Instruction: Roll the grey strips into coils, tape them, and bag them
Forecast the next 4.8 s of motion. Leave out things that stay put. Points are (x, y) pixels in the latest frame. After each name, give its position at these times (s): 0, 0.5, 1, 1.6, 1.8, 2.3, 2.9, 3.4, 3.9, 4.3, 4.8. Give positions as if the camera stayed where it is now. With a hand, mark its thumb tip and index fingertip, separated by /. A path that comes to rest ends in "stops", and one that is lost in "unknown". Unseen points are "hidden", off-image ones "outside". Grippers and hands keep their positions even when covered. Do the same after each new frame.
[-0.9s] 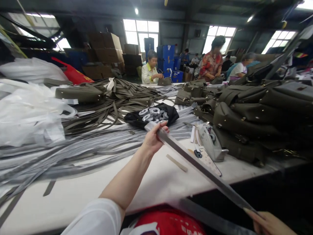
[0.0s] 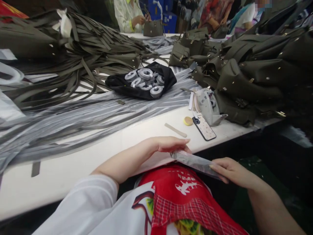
grey plastic-sleeved strip: (197, 163) (213, 159) (217, 155) (201, 163) (195, 166) (196, 161) (194, 160) (203, 156) (216, 142) (210, 144) (228, 142)
tan and white paper band: (176, 130) (176, 130) (176, 130) (172, 127) (173, 119) (173, 123) stops
left hand: (189, 141)/(190, 156) (207, 156)/(204, 170) (202, 159)/(198, 158) (204, 176)/(194, 178) (202, 164)/(193, 169) (202, 154)/(195, 169) (203, 155)/(195, 169) (200, 149)/(198, 161) (219, 143)/(210, 140) (218, 126)/(217, 146) (220, 140)/(208, 146)
right hand: (210, 166)/(219, 177) (218, 165)/(212, 159) (231, 160)/(226, 175) (181, 136)/(179, 131) (180, 129)/(179, 127) (199, 147)/(195, 140) (193, 131)/(190, 129) (210, 156)/(205, 152) unknown

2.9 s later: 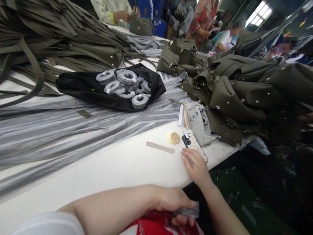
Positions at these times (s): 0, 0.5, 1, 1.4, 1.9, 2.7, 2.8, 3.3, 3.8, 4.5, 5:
grey plastic-sleeved strip: (190, 211) (199, 198) (217, 183) (211, 188) (232, 184) (212, 158) (214, 173) (204, 171) (195, 148) (208, 165) (198, 183)
left hand: (201, 203)/(191, 226) (197, 193)/(196, 215) (223, 190)/(207, 176) (225, 171)/(224, 198) (225, 187)/(207, 189) (225, 186)/(207, 171) (229, 193)/(207, 183) (209, 154)/(211, 182) (190, 134)/(205, 144) (219, 192)/(208, 180) (211, 172)/(203, 195)
right hand: (185, 159)/(181, 155) (206, 193)/(199, 186) unknown

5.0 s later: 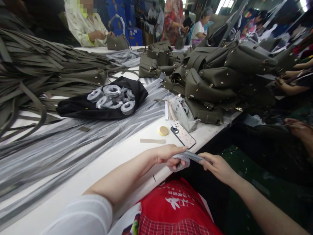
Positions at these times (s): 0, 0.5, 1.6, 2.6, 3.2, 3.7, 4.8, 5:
grey plastic-sleeved strip: (182, 159) (188, 151) (170, 183) (172, 191) (175, 188) (179, 192) stops
tan and white paper band: (153, 141) (153, 141) (153, 141) (154, 138) (170, 156) (187, 176) (181, 174) (180, 175)
left hand: (187, 147)/(185, 165) (181, 140)/(185, 144) (171, 169)/(173, 174) (174, 174)/(178, 178) (182, 172)/(184, 179) (185, 177)/(184, 184) (181, 178)/(178, 173) (181, 178)/(177, 172)
right hand: (200, 161)/(196, 161) (189, 153)/(184, 152) (171, 184)/(169, 181) (164, 139)/(163, 141) (182, 187)/(186, 190) (185, 175)/(188, 179) (185, 172)/(180, 175) (184, 172)/(181, 177)

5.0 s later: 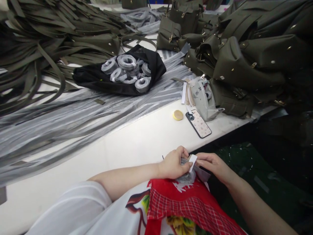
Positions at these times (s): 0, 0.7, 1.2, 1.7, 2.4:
grey plastic-sleeved strip: (186, 174) (181, 167) (188, 154) (189, 154) (190, 131)
tan and white paper band: (192, 162) (188, 159) (195, 151) (195, 151) (192, 131)
left hand: (191, 164)/(187, 158) (194, 162)/(191, 161) (196, 152)/(192, 148) (197, 150)/(190, 146) (195, 131)/(189, 129)
right hand: (195, 160)/(191, 163) (194, 164)/(187, 160) (225, 105)/(220, 107) (224, 111)/(222, 112) (207, 132)/(205, 136)

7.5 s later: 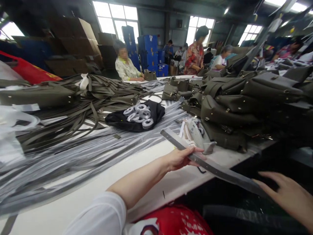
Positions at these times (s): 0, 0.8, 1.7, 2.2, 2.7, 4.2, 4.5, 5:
grey plastic-sleeved strip: (213, 168) (189, 180) (196, 181) (202, 189) (194, 175) (188, 184) (193, 166) (212, 173)
left hand: (195, 149)/(204, 153) (177, 147)/(189, 161) (189, 150)/(196, 170) (195, 196)/(192, 201) (200, 158)/(210, 157) (193, 177)/(188, 190) (184, 150)/(185, 160) (203, 172)/(195, 185)
right hand: (245, 177)/(248, 170) (195, 181)/(196, 198) (202, 184)/(196, 189) (211, 197)/(200, 182) (194, 199)/(187, 209) (195, 161)/(191, 157) (192, 186)/(189, 182) (226, 182)/(225, 173)

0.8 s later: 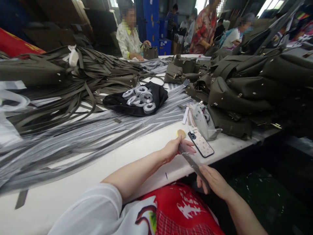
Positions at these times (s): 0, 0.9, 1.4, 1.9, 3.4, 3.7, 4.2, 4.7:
grey plastic-sleeved strip: (193, 164) (199, 166) (206, 174) (201, 161) (192, 168) (197, 152) (218, 159) (193, 142)
left hand: (183, 133)/(194, 147) (195, 137)/(200, 155) (201, 181)/(197, 185) (211, 146)/(221, 145) (197, 162)/(191, 173) (190, 136)/(191, 146) (210, 158)/(199, 170) (200, 154)/(196, 150)
right hand: (198, 166)/(198, 180) (206, 169)/(198, 172) (213, 180)/(203, 167) (197, 182)/(189, 190) (198, 147)/(194, 143) (195, 169)/(191, 166) (231, 168)/(230, 159) (219, 182)/(211, 186)

